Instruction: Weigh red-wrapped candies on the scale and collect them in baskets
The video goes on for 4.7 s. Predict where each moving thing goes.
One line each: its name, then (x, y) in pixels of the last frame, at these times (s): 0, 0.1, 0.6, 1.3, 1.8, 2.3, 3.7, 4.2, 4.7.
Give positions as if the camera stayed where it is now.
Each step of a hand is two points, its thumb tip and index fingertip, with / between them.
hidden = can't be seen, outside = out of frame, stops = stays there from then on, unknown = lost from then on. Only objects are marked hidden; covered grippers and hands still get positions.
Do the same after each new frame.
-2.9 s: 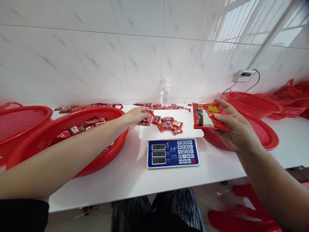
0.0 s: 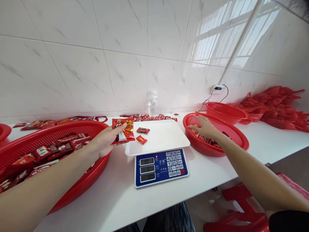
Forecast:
large red and yellow snack packet: (123, 130) (123, 130) (122, 132) (151, 131) (161, 131) (157, 131) (162, 134) stops
red and white candy packet: hidden hidden hidden hidden (134, 133) (148, 135) (154, 138) stops
left hand: (130, 126)/(130, 127) (129, 126)/(129, 127) (129, 130)/(128, 129) (156, 130)/(155, 126) (139, 132)/(139, 119) (154, 134)/(147, 118) unknown
right hand: (190, 126)/(193, 116) (174, 128)/(175, 116) (143, 134)/(144, 133) (177, 124)/(175, 120) (164, 123)/(163, 119) (153, 128)/(152, 129) (158, 152)/(153, 147) (159, 153)/(154, 148) (162, 153)/(156, 148)

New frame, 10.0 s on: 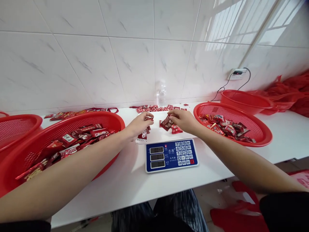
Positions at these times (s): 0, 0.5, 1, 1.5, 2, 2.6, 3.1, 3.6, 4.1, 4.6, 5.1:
handful of red candy packets: (144, 131) (151, 110) (125, 114) (134, 126) (132, 126) (133, 125) (133, 125) (136, 125) (158, 127) (158, 127) hidden
dark red candy packet: hidden (149, 127) (149, 127) (149, 127) (149, 127) (149, 127) (149, 127) (149, 127) (170, 111) (166, 112) (164, 107)
dark red candy packet: (166, 123) (159, 136) stops
bright red candy packet: (176, 129) (176, 129) (176, 129) (176, 129) (167, 126) (167, 130) (170, 129) stops
left hand: (155, 124)/(154, 118) (156, 114)/(157, 107) (130, 107)/(131, 105) (138, 120)/(139, 124) (136, 120)/(138, 124) (138, 126)/(139, 119) (139, 128)/(138, 122) (136, 126)/(137, 120) (143, 119)/(139, 109) (143, 119)/(140, 114) (157, 126)/(156, 123)
right hand: (171, 118)/(166, 116) (179, 118)/(175, 114) (184, 126)/(179, 121) (180, 130)/(176, 125) (169, 126)/(164, 124) (159, 124)/(157, 120) (161, 115)/(158, 114) (152, 129)/(150, 124) (172, 114)/(170, 106) (169, 116)/(166, 107) (167, 113)/(165, 103)

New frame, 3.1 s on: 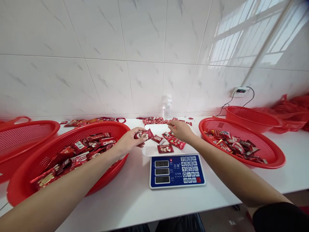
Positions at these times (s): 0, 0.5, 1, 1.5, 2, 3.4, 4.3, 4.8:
handful of red candy packets: (143, 135) (146, 136) (166, 139) (166, 139) hidden hidden hidden hidden
dark red candy packet: (157, 139) (158, 138) (180, 125) (177, 126) (175, 122) (180, 134) hidden hidden
bright red candy packet: (176, 142) (176, 142) (176, 142) (176, 142) (176, 142) (173, 133) (171, 133) (163, 121)
left hand: (149, 139)/(147, 133) (146, 137)/(146, 131) (152, 131)/(148, 120) (152, 131)/(150, 125) (165, 138)/(164, 135) (163, 136)/(163, 133) (172, 133)/(171, 134) (160, 121)/(161, 120)
right hand: (169, 127)/(166, 126) (160, 141)/(158, 135) (180, 127)/(178, 120) (177, 129)/(174, 121) (175, 126)/(173, 116) (177, 138)/(178, 134) (173, 139)/(176, 135) (177, 130)/(176, 121)

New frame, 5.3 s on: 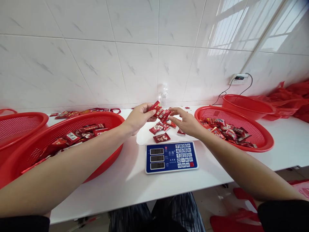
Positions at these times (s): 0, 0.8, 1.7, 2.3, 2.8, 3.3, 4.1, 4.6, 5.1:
bright red candy packet: (160, 111) (154, 117) (169, 128) (169, 128) (169, 128) (166, 129) (171, 131) stops
left hand: (157, 111)/(159, 109) (152, 116)/(153, 115) (161, 118)/(159, 112) (159, 120)/(158, 114) (159, 123)/(158, 117) (168, 140)/(161, 140) (115, 120)/(114, 117) (159, 126)/(159, 123) (159, 120)/(156, 117)
right hand: (170, 117)/(168, 111) (175, 124)/(173, 119) (184, 131)/(181, 125) (181, 131)/(178, 125) (178, 126)/(173, 124) (171, 128)/(168, 126) (175, 132)/(174, 127) (170, 135)/(167, 131) (173, 136)/(169, 131)

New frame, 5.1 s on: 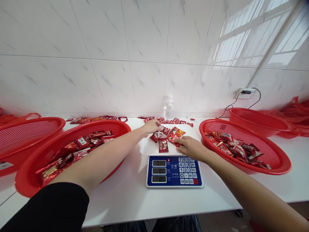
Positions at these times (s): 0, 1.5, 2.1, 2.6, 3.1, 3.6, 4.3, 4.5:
red candy packet with white lettering: hidden hidden hidden (81, 147) (122, 130) (164, 135) stops
left hand: (164, 131)/(161, 127) (102, 150)/(105, 150) (86, 163)/(93, 152) (85, 153)/(91, 144) (130, 133)/(130, 126) (150, 123)/(144, 109) (140, 129)/(138, 117) (141, 132)/(140, 119)
right hand: (177, 148)/(173, 142) (179, 160)/(175, 146) (178, 163)/(174, 150) (181, 165)/(175, 151) (181, 162)/(175, 150) (195, 156)/(188, 144) (190, 156)/(183, 143) (187, 156)/(180, 145)

